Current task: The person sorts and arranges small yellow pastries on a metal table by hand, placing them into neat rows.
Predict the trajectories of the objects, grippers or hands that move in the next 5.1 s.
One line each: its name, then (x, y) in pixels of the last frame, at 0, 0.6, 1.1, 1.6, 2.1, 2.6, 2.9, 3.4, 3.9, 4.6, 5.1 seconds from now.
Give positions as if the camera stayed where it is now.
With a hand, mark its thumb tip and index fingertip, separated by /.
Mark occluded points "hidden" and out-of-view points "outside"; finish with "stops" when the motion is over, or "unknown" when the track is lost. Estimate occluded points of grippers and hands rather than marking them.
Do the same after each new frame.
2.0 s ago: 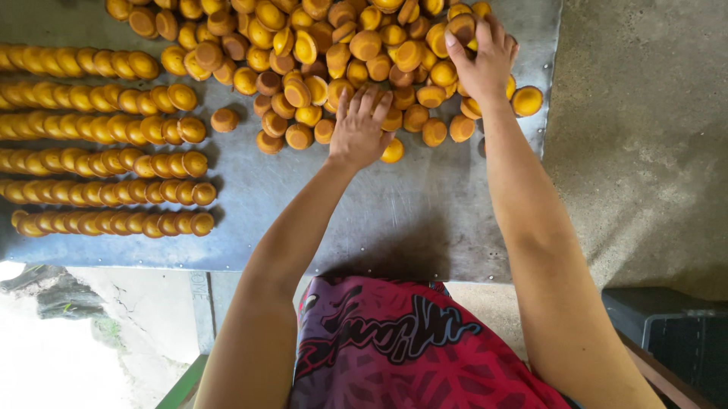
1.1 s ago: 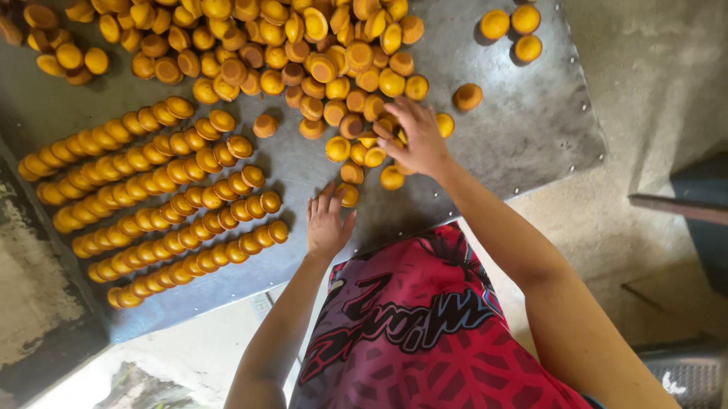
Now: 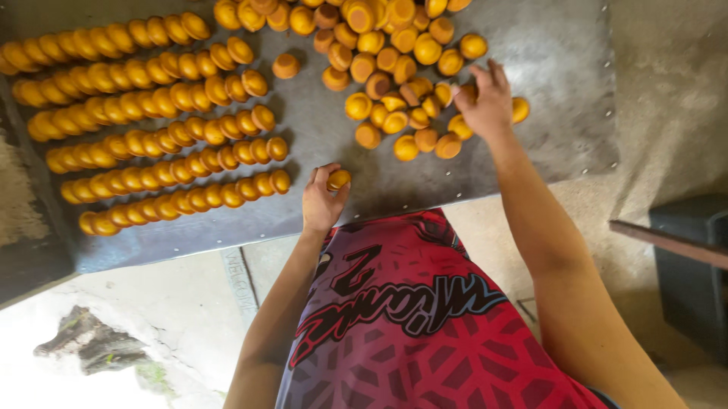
round yellow pastry: (338, 180) (293, 169) (289, 194) (289, 189) (281, 185) (252, 163) (276, 169) (328, 183) (331, 182) stops
round yellow pastry: (367, 135) (367, 135) (367, 135) (367, 135) (367, 135) (367, 135) (372, 145) (367, 170) (348, 176) stops
round yellow pastry: (406, 148) (406, 148) (406, 148) (406, 148) (406, 148) (406, 148) (406, 148) (406, 148) (406, 148) (442, 166) (447, 174)
round yellow pastry: hidden hidden hidden hidden hidden hidden hidden (428, 127) (428, 127) (428, 127) (424, 149)
left hand: (348, 184)/(337, 166) (305, 166)/(289, 151) (301, 188)/(282, 179) (301, 183)/(283, 172) (292, 180)/(274, 167) (265, 163)/(248, 147) (286, 182)/(275, 158) (330, 199)/(327, 166) (334, 198)/(331, 168) (412, 160)/(422, 129) (426, 156)/(427, 138)
right hand: (454, 90)/(474, 65) (544, 23)/(556, 10) outside outside outside (434, 122)/(444, 109) (387, 139)/(414, 124) (370, 172)/(377, 161) (348, 186)/(352, 168) (432, 172)/(443, 152) (431, 179)/(441, 164)

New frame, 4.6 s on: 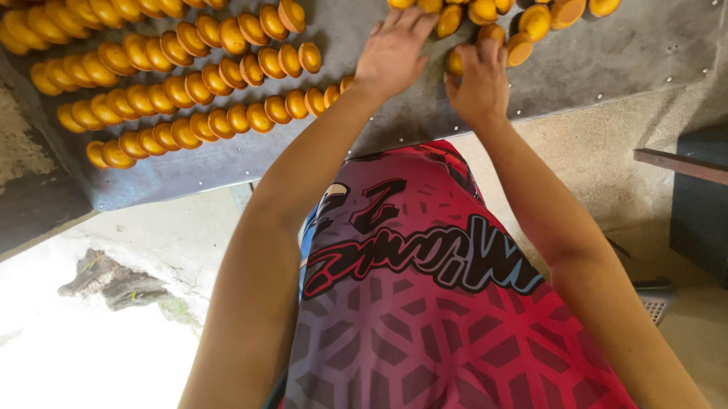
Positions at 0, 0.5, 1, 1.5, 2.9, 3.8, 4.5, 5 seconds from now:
round yellow pastry: (457, 62) (466, 72) (416, 74) (400, 78) hidden hidden hidden hidden
round yellow pastry: (449, 20) (439, 46) (373, 68) (382, 88) hidden hidden hidden hidden
round yellow pastry: (491, 35) (491, 35) (491, 35) (491, 35) (456, 68) (417, 76) stops
round yellow pastry: hidden hidden hidden hidden (471, 12) (471, 12) (463, 41) (445, 63)
round yellow pastry: (518, 50) (518, 50) (518, 50) (518, 50) (518, 50) (505, 47) (497, 69) (479, 60)
left hand: (423, 61)/(433, 16) (441, 56)/(442, 30) (379, 89)/(377, 46) (382, 109)/(389, 64) (421, 78)/(427, 31) (419, 83)/(421, 32) (449, 71)/(456, 29) (441, 88)/(449, 45)
right hand: (448, 75)/(461, 46) (447, 86)/(460, 64) (411, 81)/(422, 60) (397, 87)/(405, 63) (448, 78)/(461, 64) (489, 51)/(512, 33) (488, 79)/(514, 58) (472, 63)/(488, 54)

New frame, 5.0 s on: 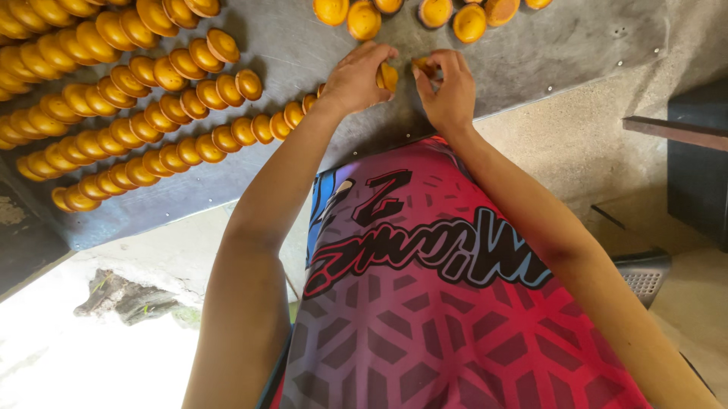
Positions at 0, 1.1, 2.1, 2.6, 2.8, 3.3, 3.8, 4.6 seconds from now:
round yellow pastry: (423, 68) (407, 71) hidden hidden hidden hidden hidden hidden
round yellow pastry: (364, 20) (372, 30) (414, 69) (414, 69) hidden hidden hidden hidden
round yellow pastry: (470, 23) (460, 53) (434, 62) (434, 62) hidden hidden hidden hidden
round yellow pastry: hidden hidden (423, 15) (415, 15) (447, 41) (442, 64) (432, 77) hidden
round yellow pastry: (502, 9) (502, 9) (487, 13) (474, 50) (473, 52) (459, 58) (450, 69) hidden
round yellow pastry: hidden hidden hidden hidden hidden hidden (449, 11) (454, 60)
round yellow pastry: hidden hidden hidden hidden hidden hidden (508, 14) (475, 47)
left hand: (390, 98)/(393, 54) (377, 52)/(372, 17) (430, 37)/outside (426, 29)/outside (448, 56)/(446, 21) (446, 89)/(455, 36) (442, 35)/outside (454, 82)/(455, 35)
right hand: (416, 72)/(430, 63) (448, 70)/(465, 42) (489, 26)/outside (465, 63)/(481, 54) (467, 66)/(480, 57) (456, 68)/(470, 48) (500, 41)/(511, 7) (472, 60)/(483, 31)

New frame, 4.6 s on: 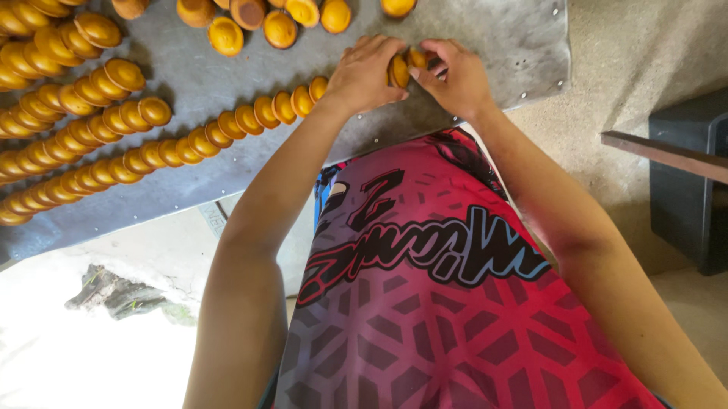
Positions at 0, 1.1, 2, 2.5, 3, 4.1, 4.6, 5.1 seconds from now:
round yellow pastry: (334, 15) (426, 69) (415, 77) (415, 77) hidden hidden hidden hidden
round yellow pastry: (397, 5) (465, 55) (433, 66) (433, 66) hidden hidden hidden hidden
round yellow pastry: (303, 10) (303, 10) (269, 33) (443, 15) (487, 41) hidden hidden (483, 32)
round yellow pastry: hidden hidden hidden (511, 12) (512, 26) (500, 30) stops
left hand: (400, 93)/(397, 47) (434, 89)/(444, 40) (290, 56)/(272, 11) (442, 37)/outside (483, 64)/(489, 17) (279, 66)/(247, 41) (314, 42)/(287, 9) (477, 62)/(483, 0)
right hand: (416, 71)/(424, 44) (463, 59)/(479, 41) outside (506, 32)/(520, 10) (503, 45)/(518, 20) unknown

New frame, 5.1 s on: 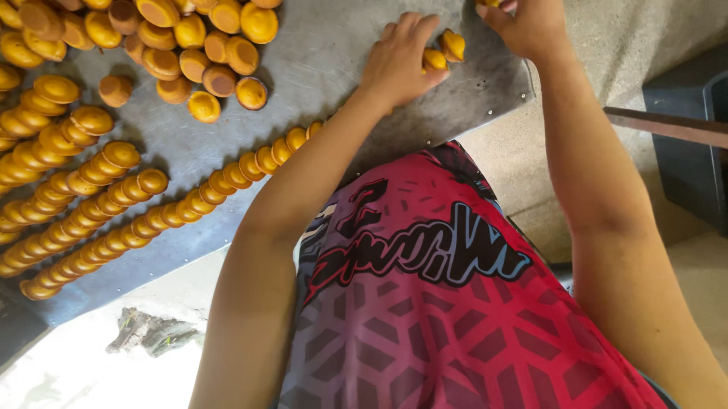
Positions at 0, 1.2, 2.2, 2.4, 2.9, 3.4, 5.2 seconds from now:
round yellow pastry: (204, 107) (204, 107) (207, 102) (208, 128) (215, 133) (219, 141) hidden
round yellow pastry: (251, 93) (251, 93) (276, 74) (237, 96) (211, 135) (211, 135) hidden
round yellow pastry: hidden hidden hidden hidden hidden (192, 57) (253, 126)
round yellow pastry: hidden hidden hidden hidden hidden (243, 61) (262, 118)
left hand: (440, 73)/(434, 17) (370, 46)/outside (190, 127)/(173, 92) (186, 151)/(181, 115) (190, 151)/(183, 110) (184, 75)/(165, 55) (273, 53)/(266, 32)

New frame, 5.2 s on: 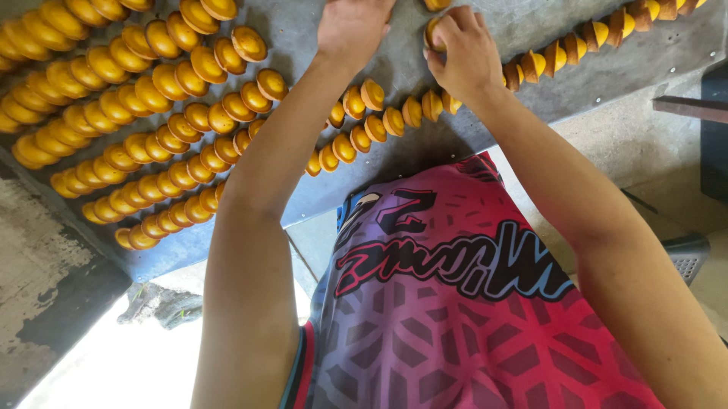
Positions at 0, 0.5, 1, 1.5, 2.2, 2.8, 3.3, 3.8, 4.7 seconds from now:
round yellow pastry: (436, 34) (415, 62) (407, 75) (407, 75) hidden hidden hidden hidden hidden
round yellow pastry: hidden hidden hidden hidden (421, 62) (447, 72) (447, 72) hidden hidden
round yellow pastry: hidden hidden hidden (476, 25) (442, 50) (469, 61) (469, 61) hidden hidden
round yellow pastry: hidden hidden hidden hidden hidden outside (416, 2) (440, 72) (456, 77)
round yellow pastry: hidden hidden hidden hidden hidden outside outside (472, 48) (478, 62)
left hand: (388, 27)/(386, 4) (392, 98)/(381, 74) unknown
right hand: (435, 50)/(444, 35) (411, 77)/(415, 52) unknown

